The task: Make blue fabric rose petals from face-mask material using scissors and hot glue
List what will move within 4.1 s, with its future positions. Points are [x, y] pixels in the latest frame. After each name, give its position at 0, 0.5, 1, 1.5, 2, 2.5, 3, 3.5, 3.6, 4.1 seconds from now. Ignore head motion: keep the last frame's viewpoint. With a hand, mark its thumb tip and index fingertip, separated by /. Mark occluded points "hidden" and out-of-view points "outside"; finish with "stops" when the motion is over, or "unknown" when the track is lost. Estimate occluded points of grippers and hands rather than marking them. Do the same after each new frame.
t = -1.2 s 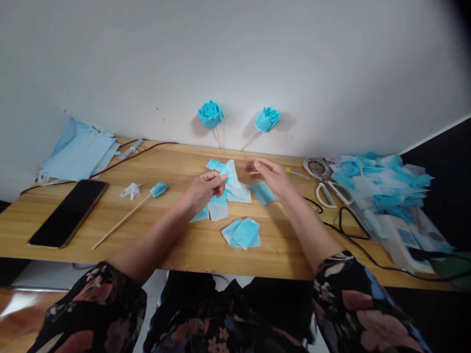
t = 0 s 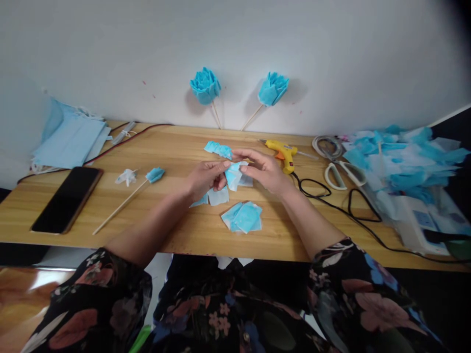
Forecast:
small folded blue-and-white mask fabric piece: [234, 175] [237, 172] [235, 172] [233, 171] [230, 172] [231, 167] [234, 166] [236, 170] [235, 169] [234, 162]
left hand: [235, 160]/[225, 181] [235, 159]/[225, 182] [236, 167]/[224, 177] [236, 165]/[226, 175] [234, 162]/[224, 175] [230, 161]/[221, 174] [237, 164]/[226, 176] [238, 166]/[230, 174] [236, 164]/[229, 173] [234, 160]/[228, 170]
right hand: [239, 168]/[231, 154] [241, 162]/[237, 161] [242, 163]/[237, 163] [240, 165]/[234, 166] [241, 165]/[232, 167] [249, 155]/[238, 147] [236, 167]/[228, 151] [236, 171]/[227, 155] [237, 168]/[228, 154] [230, 173]/[227, 146]

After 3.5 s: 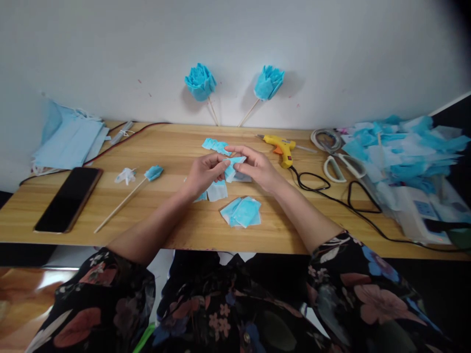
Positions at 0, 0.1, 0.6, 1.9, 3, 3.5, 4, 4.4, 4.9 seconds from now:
small folded blue-and-white mask fabric piece: [233, 166] [233, 165] [231, 157] [229, 149] [230, 154] stops
right hand: [233, 166]/[224, 151] [234, 163]/[225, 149] [228, 168]/[224, 142] [231, 161]/[229, 155] [230, 161]/[231, 161] [231, 160]/[235, 165] [231, 161]/[235, 167] [233, 160]/[237, 166] [231, 162]/[233, 166]

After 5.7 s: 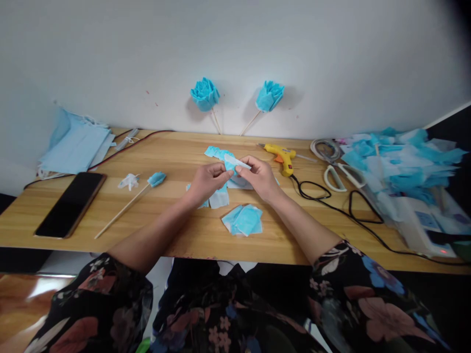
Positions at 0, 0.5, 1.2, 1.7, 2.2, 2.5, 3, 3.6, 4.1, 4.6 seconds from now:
right hand: [235, 168]/[236, 170] [232, 171]/[233, 172] [243, 162]/[240, 153] [247, 156]/[245, 161] [234, 169]/[234, 144] [232, 172]/[231, 149] [234, 172]/[232, 147] [235, 169]/[237, 143] [234, 169]/[236, 142] [238, 165]/[239, 142]

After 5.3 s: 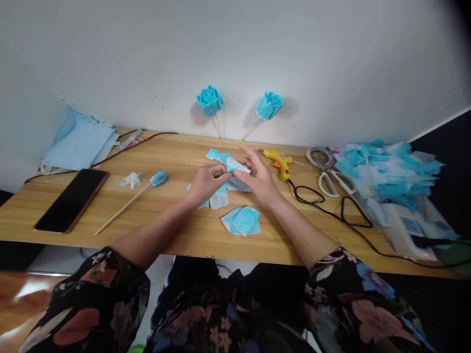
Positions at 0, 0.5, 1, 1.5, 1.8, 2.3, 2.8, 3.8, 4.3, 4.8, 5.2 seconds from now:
left hand: [238, 173]/[223, 181] [235, 179]/[226, 186] [235, 180]/[225, 188] [236, 174]/[221, 182] [237, 172]/[221, 181] [236, 171]/[220, 180] [233, 171]/[219, 180] [226, 166]/[216, 175] stops
right hand: [233, 172]/[237, 145] [231, 175]/[232, 150] [232, 174]/[231, 151] [256, 151]/[257, 154] [257, 152]/[257, 158] [260, 149]/[260, 168] [253, 154]/[243, 163] [244, 162]/[243, 162] [251, 156]/[245, 164] [248, 158]/[248, 175] [242, 164]/[243, 179]

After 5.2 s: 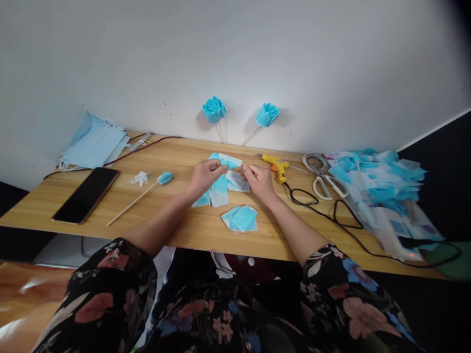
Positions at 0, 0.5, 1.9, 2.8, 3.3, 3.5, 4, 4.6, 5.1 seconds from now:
small folded blue-and-white mask fabric piece: [230, 163] [229, 163] [228, 159] [226, 158] [228, 155] [227, 155] [224, 155] stops
red bin with white dots: [252, 268] [252, 268] [252, 268] [250, 263] [249, 257] [241, 250] [215, 245] hidden hidden
left hand: [228, 166]/[219, 175] [229, 166]/[218, 174] [227, 163]/[217, 173] [226, 161]/[216, 171] stops
right hand: [243, 166]/[243, 180] [240, 167]/[238, 176] [246, 164]/[242, 166] [280, 263]/[273, 269] [264, 251]/[265, 246] [258, 249]/[256, 250] [226, 243]/[227, 256] [284, 200]/[275, 216] [261, 157]/[254, 165]

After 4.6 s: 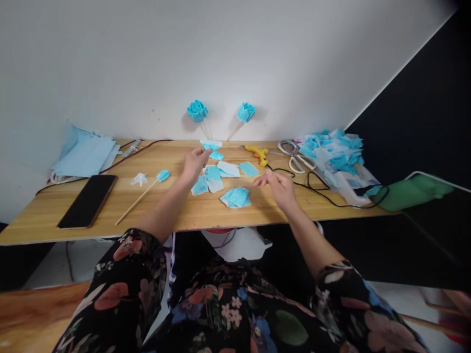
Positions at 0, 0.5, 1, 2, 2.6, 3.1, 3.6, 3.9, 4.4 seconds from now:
small folded blue-and-white mask fabric piece: [211, 145] [212, 146] [213, 147] [223, 161] hidden hidden hidden hidden hidden
left hand: [212, 150]/[205, 160] [214, 150]/[207, 160] [215, 151]/[207, 161] [224, 159]/[214, 173] [219, 162]/[216, 171] unknown
right hand: [266, 169]/[263, 186] [244, 144]/[240, 153] [240, 142]/[234, 139] [238, 145]/[232, 138] [191, 126]/[183, 110] [139, 164]/[116, 156] [152, 133]/[145, 133] [191, 118]/[184, 122] [209, 147]/[204, 139]

